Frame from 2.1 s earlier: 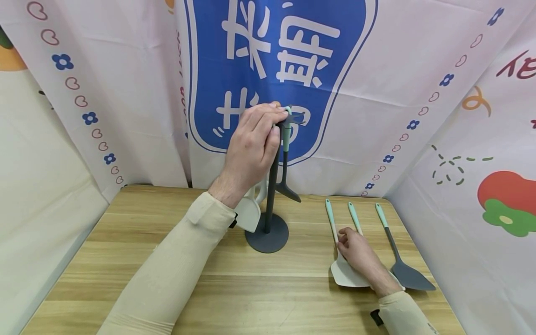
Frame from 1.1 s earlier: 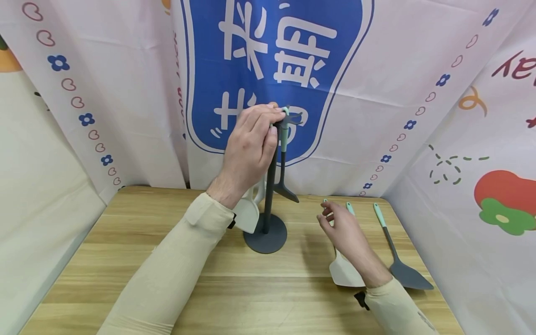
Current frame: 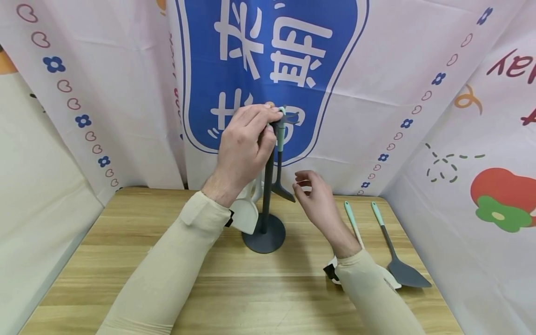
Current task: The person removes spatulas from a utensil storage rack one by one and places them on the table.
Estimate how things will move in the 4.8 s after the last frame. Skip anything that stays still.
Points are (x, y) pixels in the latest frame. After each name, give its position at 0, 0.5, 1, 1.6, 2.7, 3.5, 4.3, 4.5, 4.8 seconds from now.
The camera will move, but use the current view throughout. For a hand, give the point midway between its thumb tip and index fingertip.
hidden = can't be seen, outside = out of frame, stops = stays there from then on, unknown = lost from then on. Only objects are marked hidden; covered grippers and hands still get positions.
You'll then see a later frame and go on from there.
dark gray spatula with mint handle: (279, 167) (279, 167) (280, 165) (283, 161) (305, 165) (306, 179) (307, 194) (308, 198) (307, 203)
right hand: (287, 179) (278, 168) (271, 167) (275, 165) (295, 170) (298, 182) (299, 197) (299, 201) (298, 204)

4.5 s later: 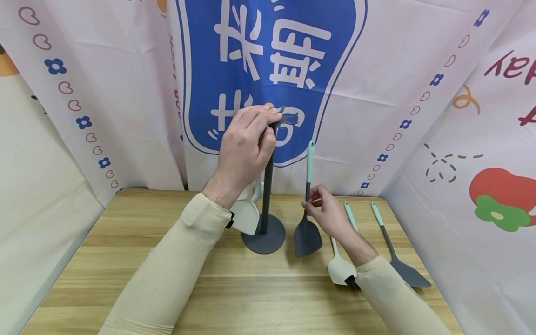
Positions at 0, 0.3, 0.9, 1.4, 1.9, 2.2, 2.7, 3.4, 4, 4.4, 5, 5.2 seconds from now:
dark gray spatula with mint handle: (307, 198) (306, 203) (304, 221) (303, 230) (304, 232) (304, 233) (305, 235) (303, 238) (302, 240) (302, 242) stops
right hand: (298, 201) (298, 204) (296, 218) (294, 227) (295, 230) (296, 230) (298, 230) (296, 232) (295, 234) (295, 236) (294, 229) (293, 223)

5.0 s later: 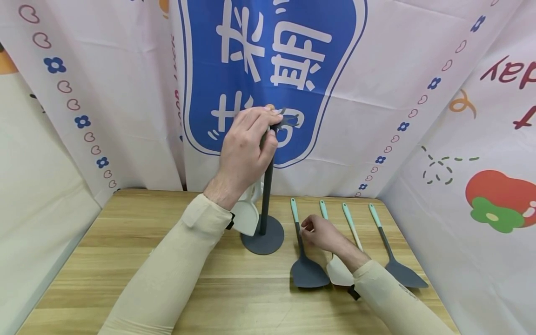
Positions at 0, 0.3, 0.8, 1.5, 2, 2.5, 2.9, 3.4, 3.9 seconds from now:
white spatula with mint handle: (247, 203) (247, 203) (247, 203) (247, 203) (247, 203) (247, 203) (247, 203) (261, 187) (263, 187)
left hand: (269, 123) (269, 123) (269, 123) (247, 124) (233, 153) (231, 174) (236, 186) (241, 190) (248, 192)
right hand: (294, 229) (292, 223) (291, 214) (290, 203) (282, 193) (272, 178) (261, 176) stops

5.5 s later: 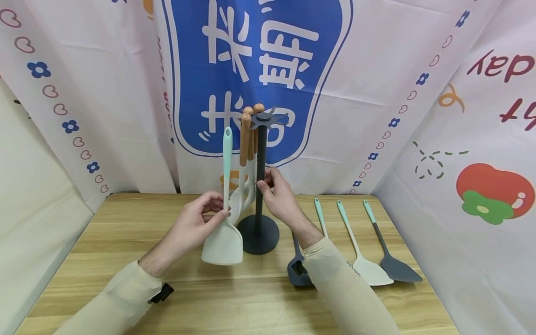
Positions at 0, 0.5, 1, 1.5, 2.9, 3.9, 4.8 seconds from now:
white spatula with mint handle: (226, 197) (220, 209) (217, 218) (215, 228) (221, 242) stops
left hand: (221, 207) (216, 213) (212, 218) (209, 224) (215, 239) (211, 234) (210, 194)

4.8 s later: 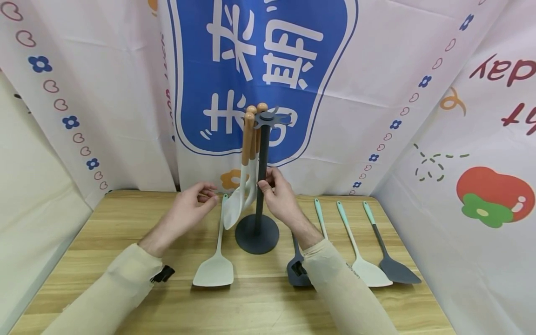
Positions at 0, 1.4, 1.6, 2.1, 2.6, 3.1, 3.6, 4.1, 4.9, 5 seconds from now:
white spatula with wooden handle: (244, 171) (244, 171) (244, 171) (244, 171) (240, 172) (231, 173) (217, 180) (202, 188) (186, 203) (185, 206)
left hand: (211, 193) (235, 170) (237, 169) (238, 168) (235, 169) (224, 169) (211, 173) (197, 179) (181, 190) (180, 192)

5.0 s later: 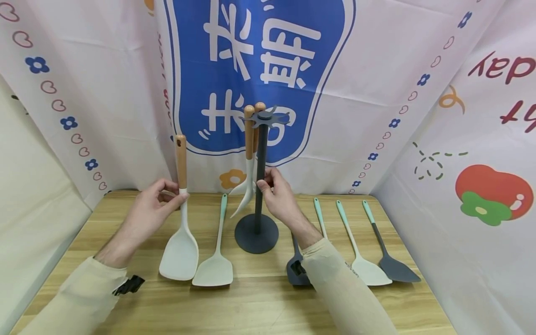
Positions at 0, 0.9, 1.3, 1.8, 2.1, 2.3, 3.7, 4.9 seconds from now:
white spatula with wooden handle: (183, 207) (182, 230) (183, 236) (184, 241) stops
left hand: (179, 192) (178, 213) (180, 217) (183, 220) (184, 221) (184, 222) (187, 210) (212, 175)

